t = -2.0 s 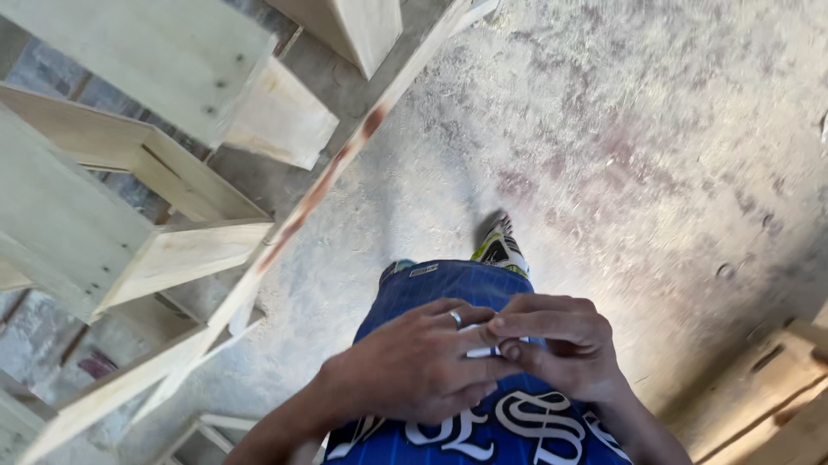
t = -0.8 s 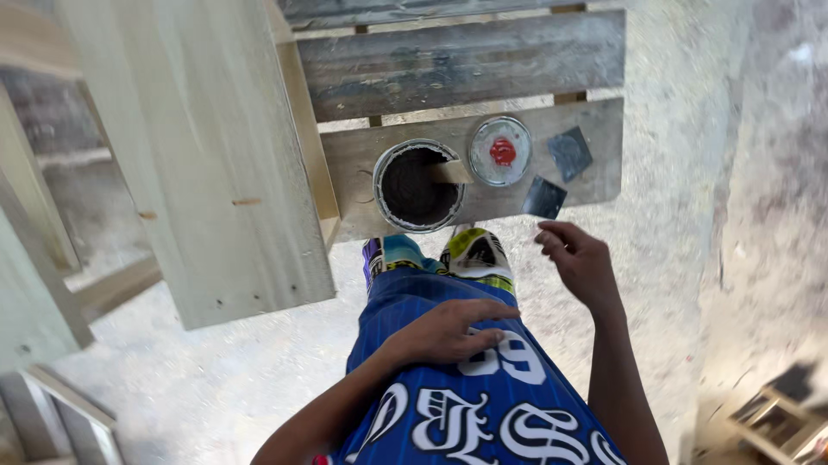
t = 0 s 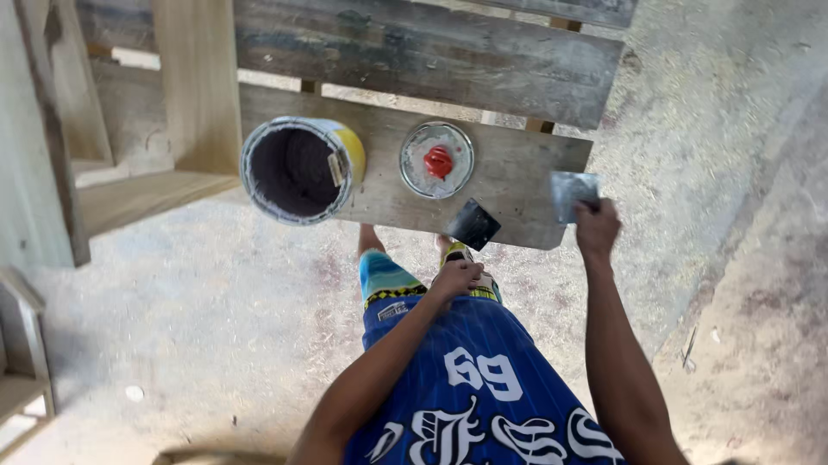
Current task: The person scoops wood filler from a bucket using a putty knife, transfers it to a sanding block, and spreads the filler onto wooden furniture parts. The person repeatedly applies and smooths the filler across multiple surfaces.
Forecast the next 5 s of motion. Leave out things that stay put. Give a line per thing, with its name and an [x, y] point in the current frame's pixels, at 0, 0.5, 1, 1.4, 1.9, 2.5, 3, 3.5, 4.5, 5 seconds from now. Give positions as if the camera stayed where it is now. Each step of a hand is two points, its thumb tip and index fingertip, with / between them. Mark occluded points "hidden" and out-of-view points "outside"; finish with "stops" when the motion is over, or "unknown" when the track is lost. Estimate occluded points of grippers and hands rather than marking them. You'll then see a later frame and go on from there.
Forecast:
square metal scraper plate: [574, 196] [385, 289] [292, 305] [261, 270] [240, 266] [227, 211] [270, 169] [268, 181] [259, 218] [270, 208]
wooden stir stick: [336, 168] [336, 168] [332, 159] [289, 166] [327, 160] [436, 117] [506, 31] [289, 278] [313, 297] [307, 289]
left hand: [494, 251]/[492, 262] [381, 299]/[392, 271] [259, 310]/[276, 299] [224, 268]/[239, 255] [199, 266]/[216, 259] [172, 218]/[195, 198] [200, 171]/[227, 144] [198, 184]/[232, 176] [198, 212]/[224, 213] [201, 214]/[245, 188]
right hand: [572, 196]/[587, 201] [471, 268]/[468, 261] [317, 170]/[342, 159] [265, 161]/[285, 156] [342, 141]/[347, 145] [543, 86]/[535, 105] outside [392, 311]/[347, 298] [510, 366]/[444, 297] [519, 346]/[482, 305]

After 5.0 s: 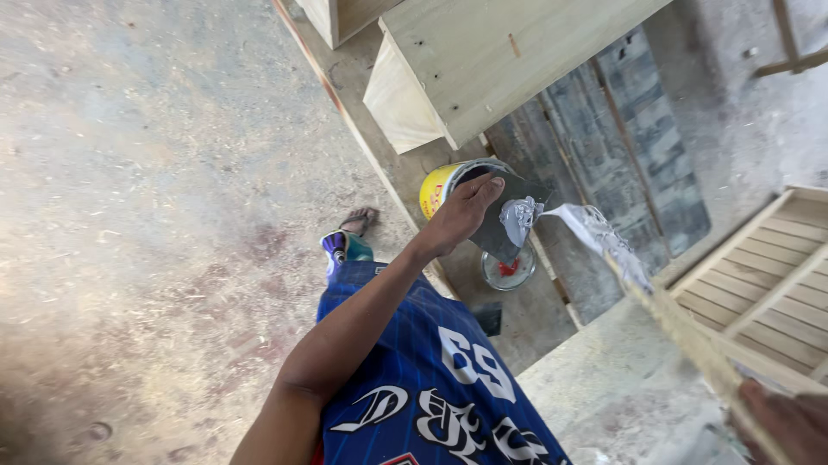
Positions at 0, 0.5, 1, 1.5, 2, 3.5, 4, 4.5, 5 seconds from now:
square metal scraper plate: [505, 216] [375, 266] [430, 314] [451, 343] [437, 333] [408, 326] [420, 313] [443, 314] [445, 310]
black-handled putty scraper: [488, 318] [488, 318] [494, 319] [551, 306] [558, 337] [464, 285] [496, 320] [541, 305] [537, 293]
wooden stir stick: [666, 310] [469, 209] stops
round can lid with red hardener: [508, 266] [508, 266] [508, 266] [508, 266] [508, 266] [517, 268] [541, 279] stops
left hand: [493, 185]/[503, 192] [354, 237]/[366, 240] [420, 281]/[426, 285] [441, 308]/[447, 315] [426, 302]/[432, 307] [396, 296]/[402, 298] [413, 287]/[416, 293] [437, 286]/[442, 294] [439, 282]/[445, 291]
right hand: [716, 412]/[724, 381] [509, 298]/[526, 292] [497, 329]/[501, 331] [549, 305]/[552, 299] [555, 346]/[557, 333] [471, 283]/[471, 280] [502, 324]/[510, 314] [537, 309]/[542, 298] [537, 296]/[539, 287]

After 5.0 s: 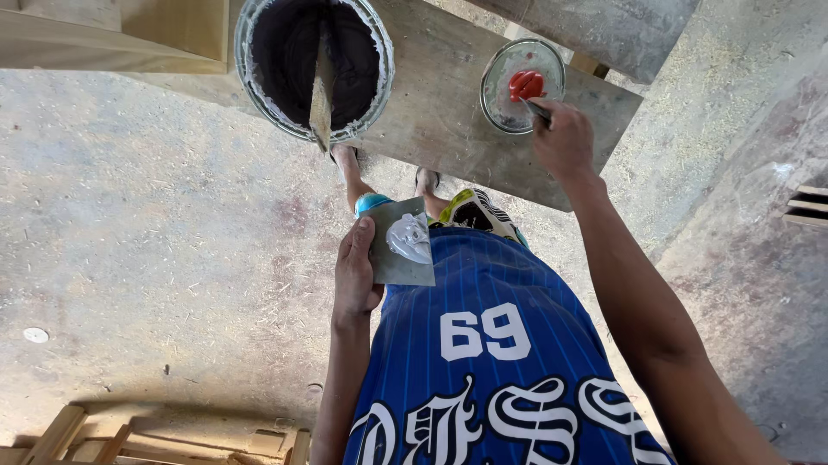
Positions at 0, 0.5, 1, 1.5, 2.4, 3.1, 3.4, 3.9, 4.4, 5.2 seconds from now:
square metal scraper plate: [399, 243] [392, 241] [401, 229] [457, 121] [554, 119] [574, 134] [577, 142] [572, 175] [565, 294] outside
black-handled putty scraper: [536, 110] [525, 110] [516, 113] [561, 116] [658, 128] [645, 155] [638, 192] [685, 230] [676, 294] outside
left hand: [365, 218]/[387, 217] [357, 217]/[383, 215] [369, 207]/[393, 208] [430, 107]/[443, 124] [520, 85]/[540, 82] [539, 98]/[563, 100] [542, 118]/[560, 119] [527, 140]/[552, 121] [507, 252]/[552, 222] outside
right hand: [538, 114]/[534, 98] [526, 113]/[522, 94] [520, 117]/[512, 101] [555, 116]/[556, 104] [667, 146]/[660, 122] [639, 168]/[657, 138] [628, 195]/[646, 160] [689, 249]/[687, 224] [692, 366]/[626, 341] outside

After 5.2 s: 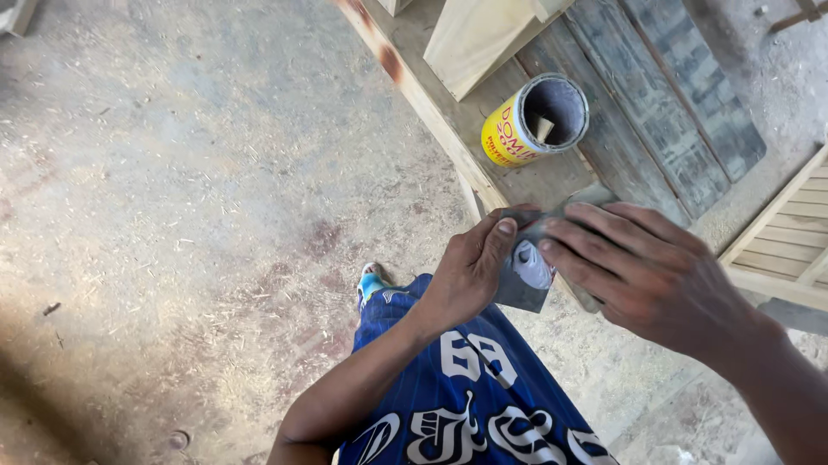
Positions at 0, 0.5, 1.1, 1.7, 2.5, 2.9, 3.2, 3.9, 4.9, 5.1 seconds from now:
square metal scraper plate: [523, 265] [398, 231] [266, 263] [329, 273] [305, 232] [132, 212] [192, 272] [289, 243] [73, 237] [72, 272]
black-handled putty scraper: [569, 226] [430, 270] [351, 293] [400, 180] [320, 250] [302, 270] [283, 288] [320, 200] [227, 271] [129, 302]
left hand: [507, 225]/[531, 216] [353, 220]/[390, 198] [195, 281]/[251, 235] [262, 243]/[313, 234] [258, 228]/[296, 207] [45, 251]/[137, 218] [129, 299]/[178, 247] [229, 232]/[281, 217] outside/[64, 210] outside/[55, 238]
right hand: [573, 279]/[540, 251] [443, 310]/[400, 295] [353, 289]/[329, 266] [417, 183]/[383, 174] [355, 275]/[315, 262] [344, 312]/[309, 317] [290, 285]/[260, 271] [363, 252]/[312, 246] [277, 305]/[223, 313] [178, 314]/[117, 320]

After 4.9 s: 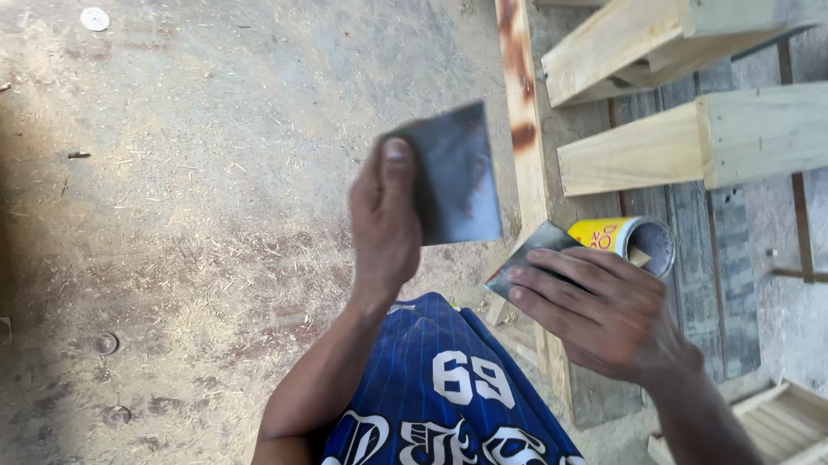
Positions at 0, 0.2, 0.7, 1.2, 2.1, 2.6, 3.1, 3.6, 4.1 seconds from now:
square metal scraper plate: [448, 174] [454, 201] [465, 205] [514, 231] [481, 227] [476, 238] [502, 243] [539, 262] [474, 202]
black-handled putty scraper: [533, 258] [534, 253] [561, 235] [561, 239] [574, 303] [538, 276] [572, 255] [586, 252] [547, 294]
left hand: [397, 153]/[429, 147] [396, 189]/[427, 166] [421, 179]/[444, 192] [488, 201]/[506, 210] [421, 216]/[455, 197] [429, 223]/[457, 221] [469, 215]/[489, 222] [509, 228]/[525, 226] [420, 188]/[451, 184]
right hand: [550, 302]/[523, 288] [552, 278]/[551, 264] [574, 230]/[551, 209] [567, 287]/[548, 264] [579, 331]/[577, 333] [522, 287]/[514, 264] [559, 294]/[549, 278] [562, 285]/[547, 264] [558, 339]/[535, 322]

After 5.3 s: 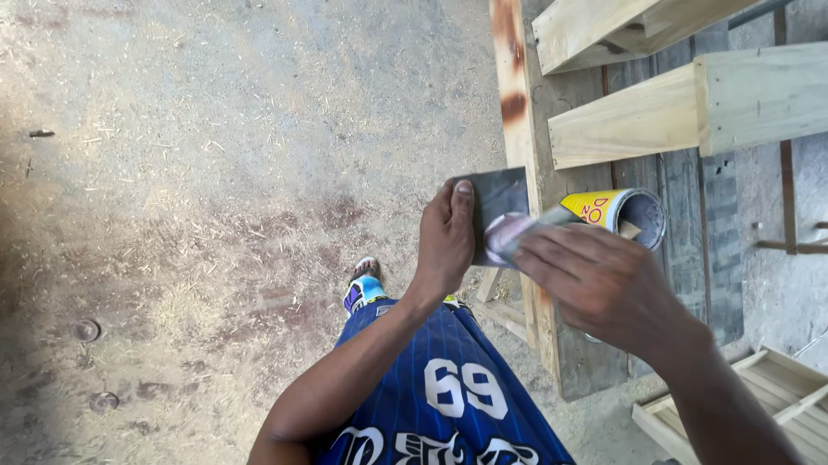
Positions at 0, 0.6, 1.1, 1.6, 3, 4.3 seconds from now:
square metal scraper plate: [492, 216] [501, 204] [490, 205] [455, 195] [513, 234] [459, 201]
black-handled putty scraper: [537, 230] [526, 226] [542, 251] [579, 216] [546, 222] [501, 225]
left hand: [463, 181]/[481, 187] [474, 179]/[491, 178] [444, 195]/[461, 171] [400, 178]/[437, 190] [489, 206]/[501, 208] [416, 197]/[444, 176]
right hand: [536, 270]/[515, 253] [524, 263]/[492, 253] [554, 261]/[563, 259] [595, 245]/[589, 216] [556, 275]/[529, 246] [519, 252]/[508, 246]

